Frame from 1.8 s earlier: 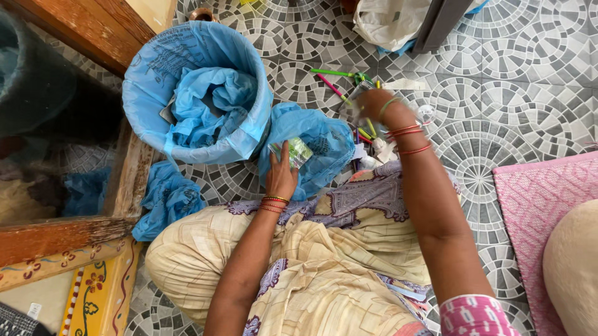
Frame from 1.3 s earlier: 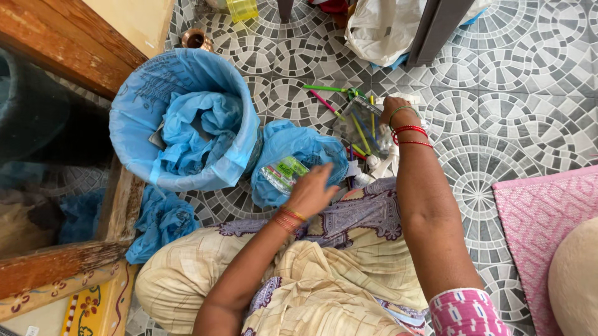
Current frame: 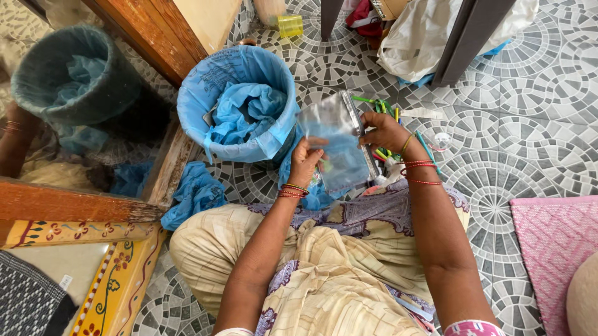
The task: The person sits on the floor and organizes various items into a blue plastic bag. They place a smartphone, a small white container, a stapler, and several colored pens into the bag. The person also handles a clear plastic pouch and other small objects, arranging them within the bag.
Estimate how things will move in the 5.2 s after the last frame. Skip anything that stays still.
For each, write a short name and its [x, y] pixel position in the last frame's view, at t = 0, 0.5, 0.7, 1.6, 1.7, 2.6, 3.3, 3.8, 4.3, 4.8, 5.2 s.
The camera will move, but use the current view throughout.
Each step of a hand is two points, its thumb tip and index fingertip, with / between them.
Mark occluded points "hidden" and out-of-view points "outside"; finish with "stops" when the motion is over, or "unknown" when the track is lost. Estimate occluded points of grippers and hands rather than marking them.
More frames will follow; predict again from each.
small blue plastic bag: [313, 168] [313, 168] [313, 168] [320, 160] [321, 157] [328, 145] [326, 150] [333, 141] [329, 148] stops
clear plastic pouch: [336, 142] [331, 157] [323, 157] [321, 153] [321, 152] [323, 145] stops
white paper scrap: [370, 164] [370, 164] [370, 164] [370, 164] [370, 164] [370, 164] [370, 164] [370, 164] [370, 164] [361, 164] [387, 136]
left hand: [323, 150]/[322, 141] [317, 167]/[316, 158] [307, 165]/[301, 154] [296, 155]/[292, 156] [301, 153]/[299, 154] [335, 177]/[337, 169] [320, 173]/[323, 160] [320, 180]/[320, 160] [342, 186]/[350, 178] [338, 180]/[343, 172] [348, 179]/[350, 177]
right hand: [362, 142]/[361, 133] [353, 138]/[347, 133] [346, 157]/[345, 143] [341, 151]/[341, 146] [335, 152]/[336, 145] [410, 158]/[413, 149] [360, 143]/[364, 132] [368, 125]/[372, 110] [374, 169]/[376, 158] [370, 156]/[371, 153] [409, 131]/[411, 132]

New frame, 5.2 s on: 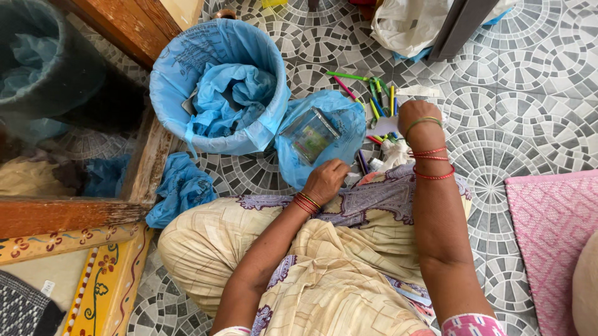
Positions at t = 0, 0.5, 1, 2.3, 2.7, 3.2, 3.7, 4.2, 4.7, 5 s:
white paper scrap: [384, 127] [326, 181] hidden hidden [197, 81] stops
blue pen: [378, 105] [378, 105] [378, 105] [378, 105] [378, 105] [378, 105] [378, 105] [378, 105] [378, 105] [366, 108]
left hand: [343, 173]/[345, 171] [326, 178]/[325, 176] [282, 208]/[279, 205] [198, 142]/[163, 121] [193, 133]/[165, 118] [353, 167]/[359, 156] [375, 167]/[387, 152] [351, 149]/[352, 128] [356, 169]/[360, 158] [367, 166]/[370, 156]
right hand: [404, 118]/[407, 118] [349, 165]/[345, 159] [285, 205]/[287, 198] [207, 90]/[203, 90] [288, 99]/[281, 82] [416, 116]/[415, 108] [409, 116]/[405, 108] [389, 145]/[392, 136] [387, 143]/[395, 132] [379, 129]/[383, 125]

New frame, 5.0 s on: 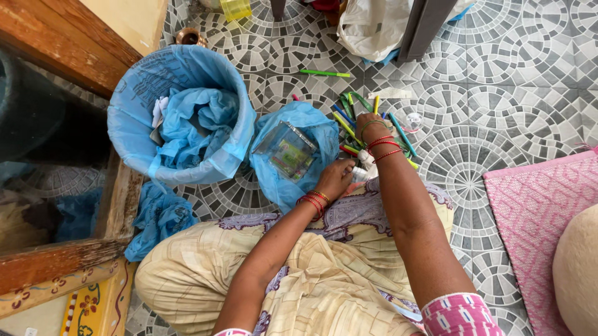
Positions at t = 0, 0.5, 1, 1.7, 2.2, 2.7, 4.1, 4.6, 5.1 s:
blue pen: [344, 117] [310, 150] [285, 175] stops
green pen: [325, 73] [325, 73] [325, 73] [325, 73] [311, 36] [294, 83] [293, 160] [296, 175] [296, 175]
left hand: [351, 174]/[353, 164] [305, 160]/[288, 141] [309, 171]/[305, 159] [318, 178]/[308, 163] [322, 191]/[319, 175] [319, 183]/[319, 171] [290, 173]/[291, 169] [324, 214]/[328, 209] [320, 224]/[315, 222]
right hand: [361, 134]/[364, 129] [334, 162]/[334, 154] [332, 78]/[331, 72] [336, 73]/[335, 70] [332, 57]/[331, 42] [320, 93]/[310, 88] [307, 161]/[304, 153] [327, 182]/[328, 178] [325, 226]/[328, 216]

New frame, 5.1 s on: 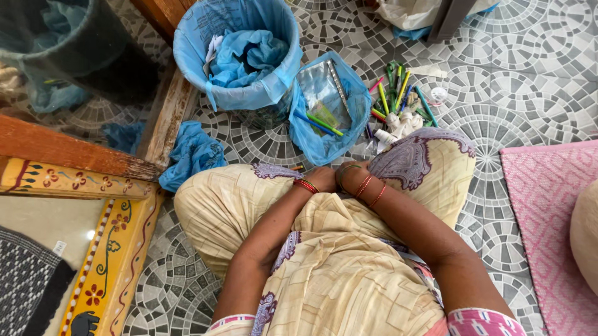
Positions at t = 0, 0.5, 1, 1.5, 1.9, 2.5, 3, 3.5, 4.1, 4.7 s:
small clear plastic wrapper: hidden hidden hidden hidden [354, 103] [320, 111] [324, 113] [322, 113] hidden hidden
left hand: [339, 184]/[333, 183] [334, 153]/[327, 132] [332, 159]/[332, 158] [326, 163]/[324, 158] [350, 149]/[331, 114] [320, 122]/[319, 117] [324, 134]/[311, 118] [312, 140]/[297, 123] [299, 128]/[304, 128] [312, 131]/[311, 125]
right hand: [341, 188]/[345, 181] [367, 153]/[370, 152] [363, 149]/[366, 145] [371, 101]/[374, 104] [366, 83]/[365, 84] [328, 127]/[326, 111] [333, 132]/[334, 124] [367, 109]/[371, 111] [312, 140]/[306, 137] [363, 123]/[364, 109]

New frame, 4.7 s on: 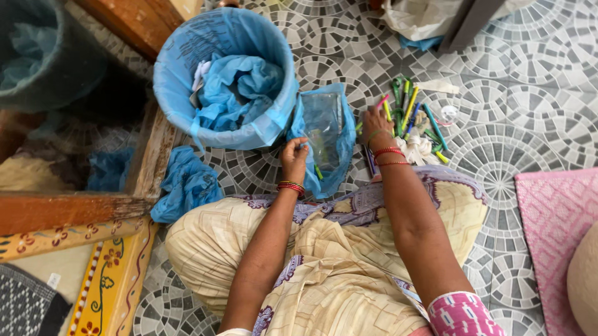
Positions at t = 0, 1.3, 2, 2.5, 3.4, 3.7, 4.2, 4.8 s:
pink pen: [378, 105] hidden [387, 135] stops
orange pencil: hidden hidden hidden [303, 164] [313, 134] [315, 135] [320, 137] [320, 151]
left hand: [308, 146]/[307, 140] [294, 192]/[294, 190] [272, 193]/[271, 194] [271, 151]/[264, 146] [318, 145]/[312, 139] [315, 148]/[311, 133] [319, 151]/[316, 133] [332, 161]/[335, 146]
right hand: [364, 133]/[365, 116] [362, 113]/[359, 107] [287, 198]/[286, 192] [324, 149]/[324, 145] [359, 118]/[355, 103] [324, 138]/[318, 123] [383, 102]/[376, 95] [406, 97]/[399, 93]

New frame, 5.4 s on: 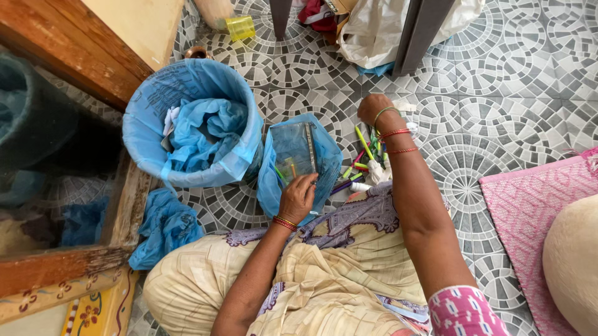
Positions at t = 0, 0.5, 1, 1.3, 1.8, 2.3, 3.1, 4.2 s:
green ribbon: [351, 129] [327, 150] [275, 137] [317, 170] [272, 156] [300, 167] [286, 156] [303, 175]
left hand: [313, 186]/[315, 174] [347, 165]/[327, 135] [279, 136]/[286, 134] [327, 167]/[323, 156] [272, 150]/[282, 148] [303, 168]/[308, 173] [289, 151]/[290, 147] [305, 186]/[304, 175]
right hand: [362, 114]/[365, 113] [329, 159]/[321, 154] [340, 160]/[335, 153] [317, 162]/[309, 157] [317, 169]/[315, 163] [307, 155]/[298, 151] [327, 158]/[332, 145] [329, 149]/[325, 134]

